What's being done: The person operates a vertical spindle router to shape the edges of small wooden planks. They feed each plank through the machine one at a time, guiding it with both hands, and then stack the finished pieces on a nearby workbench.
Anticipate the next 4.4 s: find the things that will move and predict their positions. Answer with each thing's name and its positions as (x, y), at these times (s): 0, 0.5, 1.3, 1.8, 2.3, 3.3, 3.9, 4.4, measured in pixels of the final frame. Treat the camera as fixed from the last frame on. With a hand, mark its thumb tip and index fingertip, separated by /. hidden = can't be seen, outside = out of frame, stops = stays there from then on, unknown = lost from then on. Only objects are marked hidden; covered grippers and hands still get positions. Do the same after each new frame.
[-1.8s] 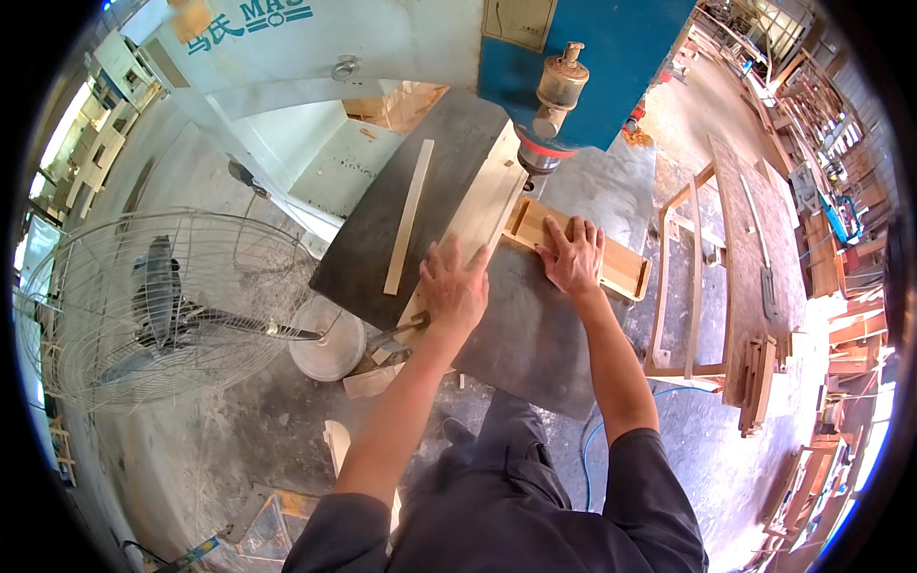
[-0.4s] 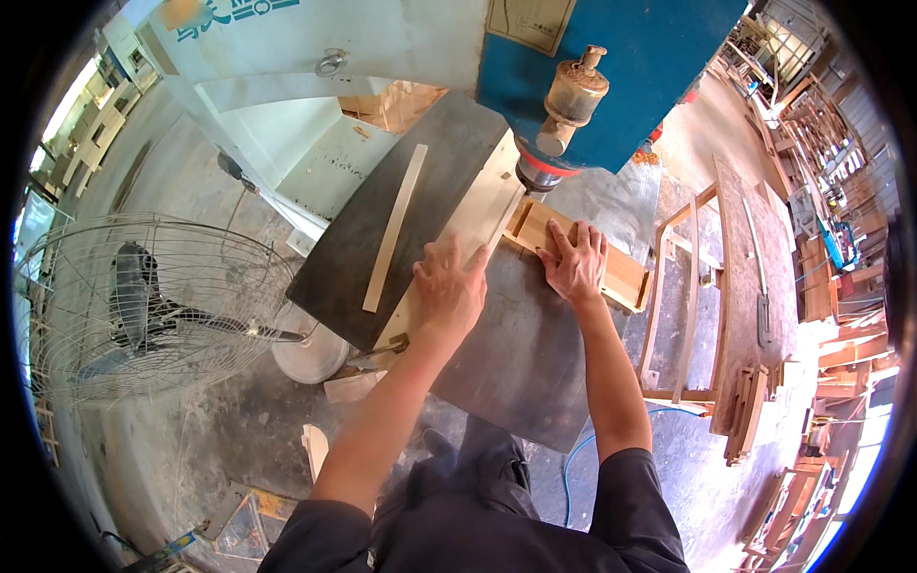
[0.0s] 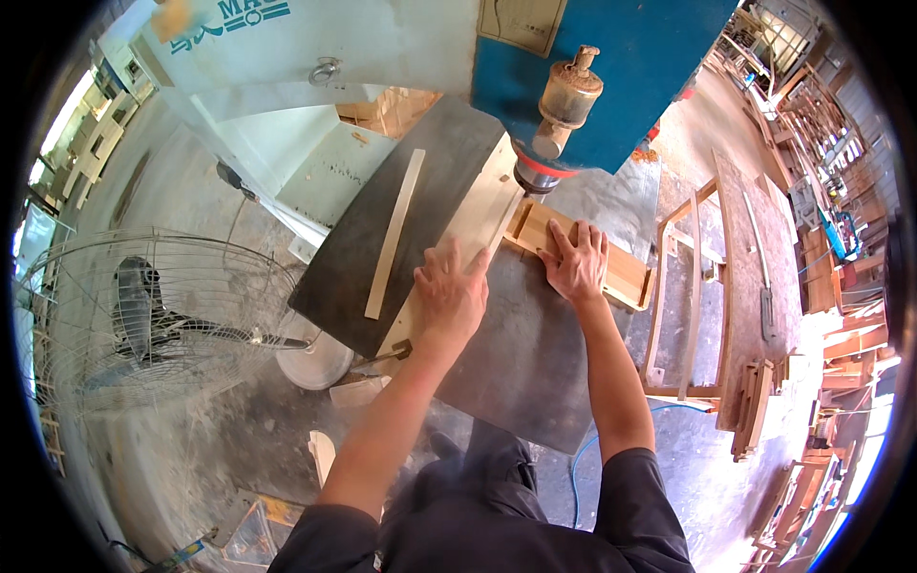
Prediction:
left hand: (478, 278)/(484, 251) (476, 279)/(483, 250) (458, 276)/(465, 244) (467, 275)/(475, 242) (478, 270)/(485, 239) stops

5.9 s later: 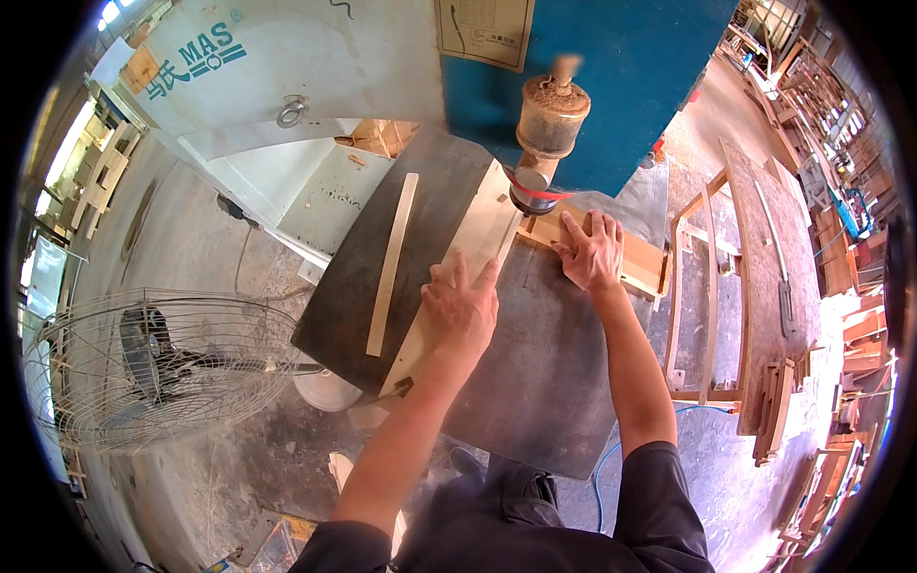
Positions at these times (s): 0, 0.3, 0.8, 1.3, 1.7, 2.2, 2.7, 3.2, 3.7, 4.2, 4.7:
small grooved wooden plank: (592, 248) (592, 246) (592, 245) (594, 241) (597, 235) (630, 282) (601, 315) (587, 304) (581, 289) (584, 284) (586, 272)
right hand: (562, 246)/(567, 214) (562, 244)/(567, 213) (561, 243)/(567, 211) (561, 242)/(567, 208) (563, 231)/(569, 200) (605, 284)/(620, 249) (630, 339)/(595, 290) (573, 320)/(568, 285) (548, 291)/(553, 255) (545, 282)/(554, 248) (548, 273)/(556, 240)

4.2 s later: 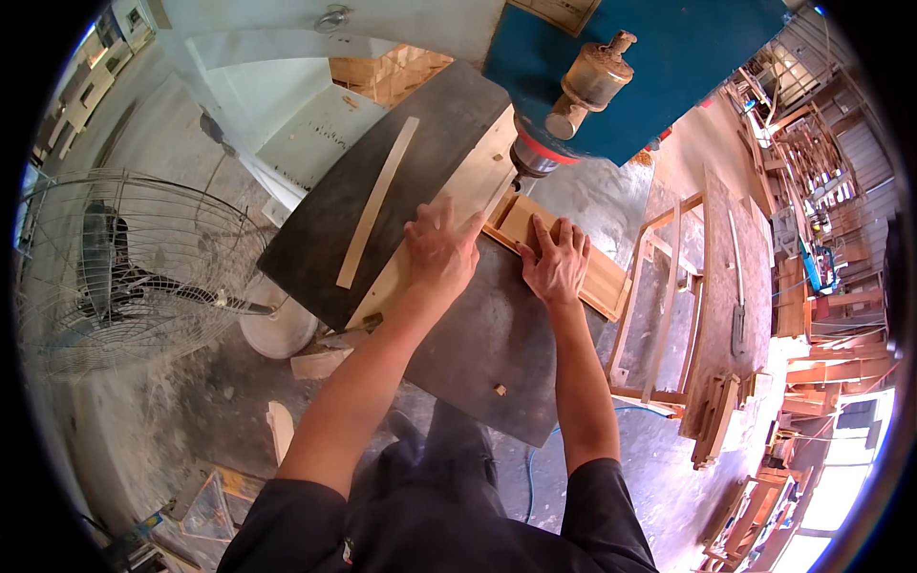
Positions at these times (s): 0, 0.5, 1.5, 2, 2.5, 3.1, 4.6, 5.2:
small grooved wooden plank: (559, 256) (562, 246) (564, 242) (565, 240) (566, 237) (566, 237) (569, 230) (570, 226)
right hand: (521, 248)/(536, 216) (525, 240)/(539, 210) (526, 236)/(540, 205) (528, 232)/(541, 202) (528, 229)/(541, 199) (529, 227)/(542, 198) (531, 219)/(545, 192) (533, 216)/(546, 190)

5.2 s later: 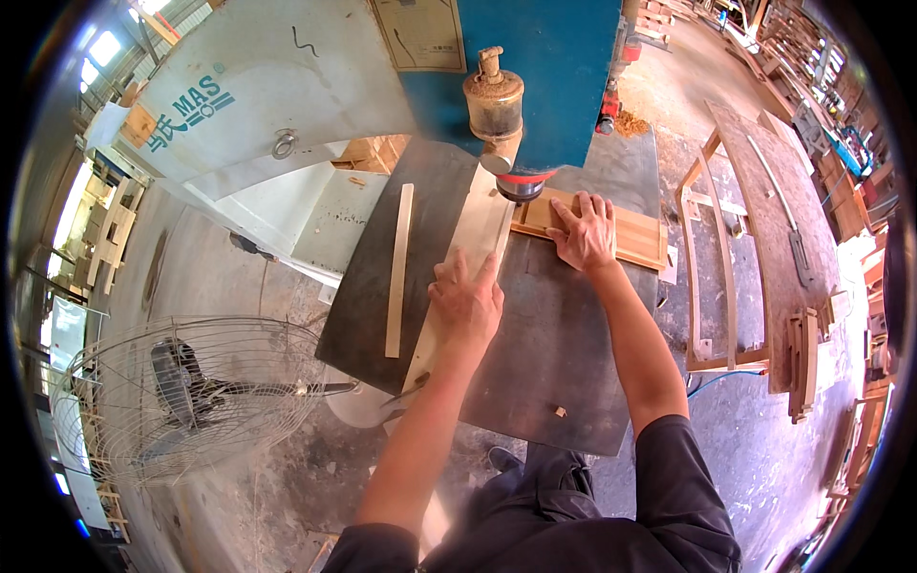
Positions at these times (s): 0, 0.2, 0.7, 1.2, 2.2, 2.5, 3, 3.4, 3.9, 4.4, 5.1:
small grooved wooden plank: (590, 228) (591, 227) (591, 225) (592, 222) (591, 218) (591, 218) (596, 211) (639, 317) (703, 359) (773, 303) (780, 266)
left hand: (489, 288)/(491, 253) (489, 288)/(491, 253) (489, 287)/(491, 253) (489, 288)/(491, 254) (491, 288)/(489, 255) (493, 287)/(489, 255) (492, 287)/(491, 256) (492, 283)/(490, 247) (465, 277)/(471, 243) (429, 287)/(427, 258) (451, 308)/(455, 278)

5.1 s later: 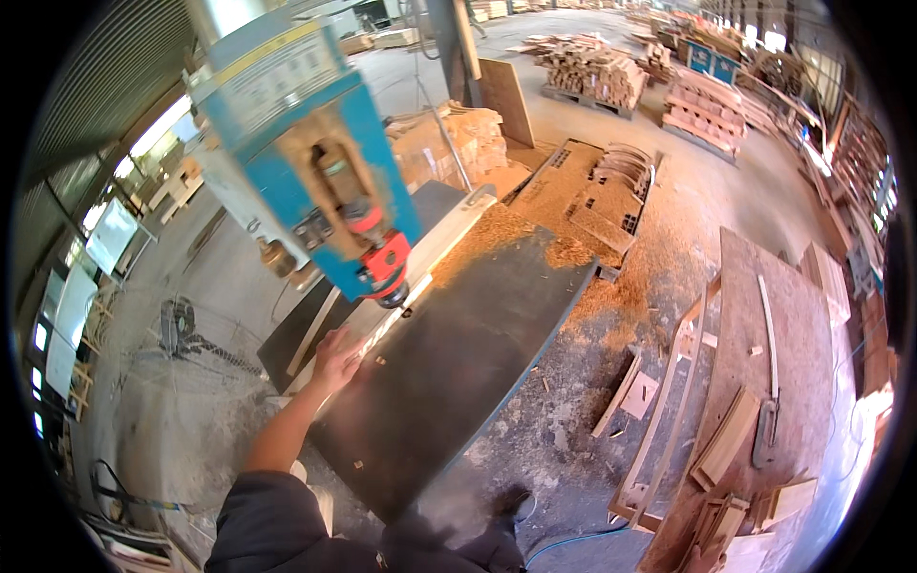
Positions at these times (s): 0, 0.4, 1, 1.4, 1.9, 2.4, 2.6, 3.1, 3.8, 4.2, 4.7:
small grooved wooden plank: (693, 538) (683, 528) (460, 396) (410, 431) (424, 406) (369, 463) (411, 421) (431, 385) (443, 368) (446, 362) (447, 360)
left hand: (355, 362)/(363, 342) (373, 354)/(381, 338) (377, 351)/(381, 332) (380, 349)/(385, 333) (380, 349)/(388, 333) (385, 348)/(392, 331) (380, 350)/(388, 332) (373, 357)/(380, 336) stops
right hand: (732, 518)/(750, 510) (652, 530)/(683, 505) (455, 405)/(470, 376) (416, 455)/(410, 425) (428, 418)/(431, 392) (377, 473)/(367, 447) (421, 433)/(415, 404) (423, 383)/(430, 355) (437, 361)/(442, 334) (440, 357)/(446, 330) (443, 356)/(448, 328)

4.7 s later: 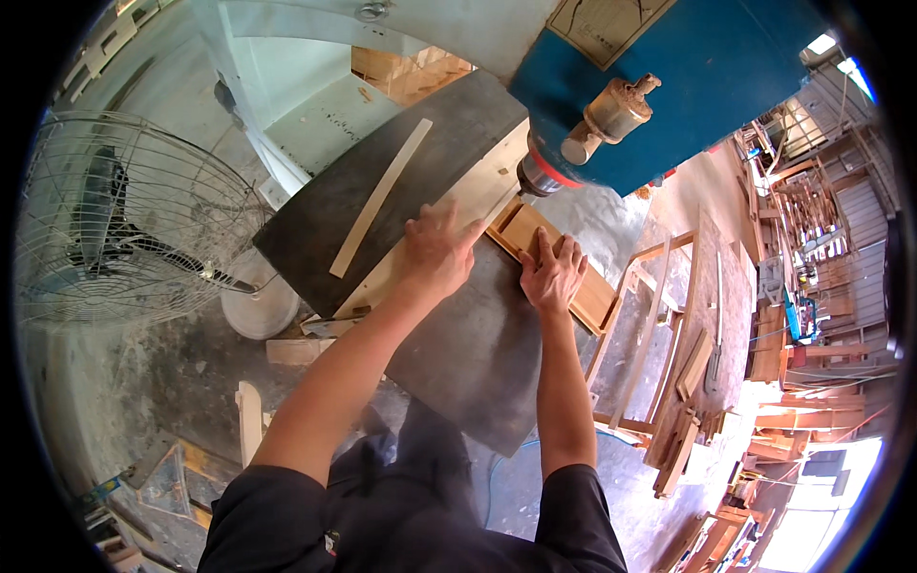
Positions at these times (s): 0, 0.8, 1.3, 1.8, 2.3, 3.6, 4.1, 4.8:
small grooved wooden plank: (553, 265) (557, 260) (560, 256) (563, 253) (566, 250) (570, 246) stops
right hand: (525, 257)/(543, 229) (529, 251)/(547, 224) (531, 246)/(549, 219) (535, 240)/(553, 216) (538, 237)/(555, 213) (541, 232)/(558, 208) stops

